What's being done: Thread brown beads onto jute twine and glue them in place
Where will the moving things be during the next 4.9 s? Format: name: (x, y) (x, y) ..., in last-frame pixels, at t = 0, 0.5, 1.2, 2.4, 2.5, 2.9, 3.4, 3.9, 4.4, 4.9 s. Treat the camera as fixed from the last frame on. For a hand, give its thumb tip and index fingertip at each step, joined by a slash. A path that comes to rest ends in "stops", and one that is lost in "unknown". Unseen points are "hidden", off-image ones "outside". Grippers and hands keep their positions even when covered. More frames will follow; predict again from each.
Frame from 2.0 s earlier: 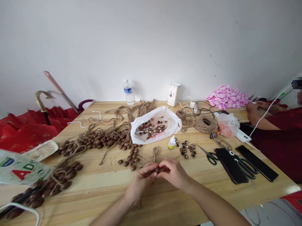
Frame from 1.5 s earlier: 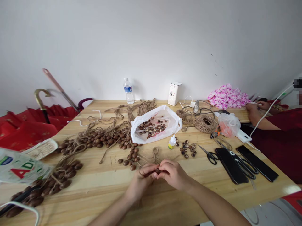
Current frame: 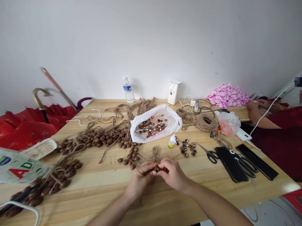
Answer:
round brown bead: (157, 169) (157, 169) (155, 168) (156, 170) (156, 170) (156, 171) (141, 168) (138, 172) hidden hidden
left hand: (157, 171)/(159, 165) (158, 171)/(160, 166) (155, 167)/(158, 166) (156, 171)/(158, 166) (156, 171)/(158, 166) (157, 171)/(161, 171) (137, 177)/(140, 175) (138, 165)/(138, 162) (137, 170)/(140, 167) (140, 166)/(140, 167)
right hand: (156, 170)/(161, 173) (156, 171)/(162, 173) (157, 172)/(157, 169) (156, 172)/(162, 174) (156, 172)/(161, 174) (157, 174)/(157, 171) (166, 160)/(160, 161) stops

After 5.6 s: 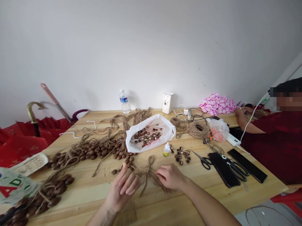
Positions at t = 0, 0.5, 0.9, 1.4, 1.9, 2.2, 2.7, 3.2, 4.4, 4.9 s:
glue bottle with yellow label: (167, 150) (167, 150) (167, 150) (167, 150) (167, 150) (167, 150) (167, 150) (167, 150) (166, 149) (168, 160)
hollow brown bead shell: hidden hidden hidden hidden hidden hidden hidden (180, 146) (150, 177) (151, 176)
left hand: (128, 165)/(119, 188) (129, 166)/(119, 191) (131, 171)/(120, 191) (136, 177)/(141, 180) (142, 173)/(142, 186) (141, 173)/(143, 182) (143, 176)/(143, 183) (143, 172)/(144, 183) (150, 181)/(152, 170) (151, 179)/(153, 170)
right hand: (160, 174)/(157, 176) (185, 152)/(182, 152) (181, 160)/(179, 152) (183, 155)/(177, 154) (182, 156)/(177, 155) (186, 149)/(182, 149) (182, 150)/(178, 146) (178, 149)/(175, 147) (163, 153)/(168, 142) (168, 165)/(167, 155)

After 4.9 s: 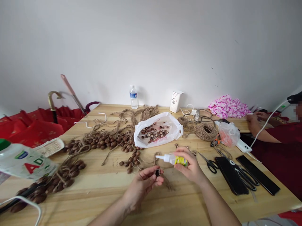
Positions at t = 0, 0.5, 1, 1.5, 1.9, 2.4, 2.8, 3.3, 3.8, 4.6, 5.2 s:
glue bottle with yellow label: (176, 159) (177, 167) (173, 173) (176, 166) (176, 166) (176, 167) (176, 167) (176, 169) (175, 176) (175, 178) (173, 177)
hollow brown bead shell: (158, 173) (159, 175) (159, 179) (160, 180) (161, 180) (161, 180) (161, 180) (161, 180) (159, 179) stops
left hand: (158, 176)/(159, 168) (158, 176)/(162, 171) (159, 178)/(163, 174) (160, 179)/(163, 178) (160, 180)/(162, 178) (160, 180)/(163, 179) (160, 180)/(163, 179) (160, 179)/(163, 178) (159, 178)/(162, 177) stops
right hand: (175, 164)/(175, 154) (176, 171)/(178, 159) (171, 184)/(170, 167) (174, 169)/(174, 162) (175, 167)/(174, 161) (175, 167)/(174, 162) (174, 170)/(174, 164) (174, 172)/(174, 166) (171, 182)/(172, 170) (170, 188)/(173, 172) (170, 185)/(171, 171)

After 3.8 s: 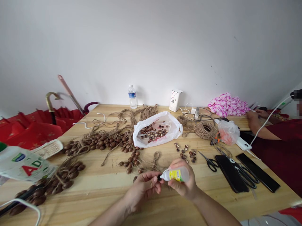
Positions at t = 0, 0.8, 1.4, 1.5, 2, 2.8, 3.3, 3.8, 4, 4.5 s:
glue bottle with yellow label: (175, 175) (175, 177) (172, 176) (179, 173) (176, 164) (176, 166) stops
right hand: (170, 182)/(172, 170) (169, 187)/(172, 172) (169, 185)/(171, 170) (173, 180)/(174, 167) (175, 163)/(174, 160) (174, 167)/(174, 163) (174, 168)/(175, 164) stops

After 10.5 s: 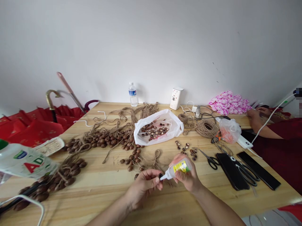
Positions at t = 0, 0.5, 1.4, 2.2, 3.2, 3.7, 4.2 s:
glue bottle with yellow label: (178, 168) (178, 168) (179, 169) (181, 175) stops
right hand: (177, 173)/(175, 165) (177, 174)/(175, 165) (177, 175)/(175, 166) (180, 186)/(177, 170) (181, 186)/(179, 170) (180, 187)/(179, 170) (176, 186)/(178, 169)

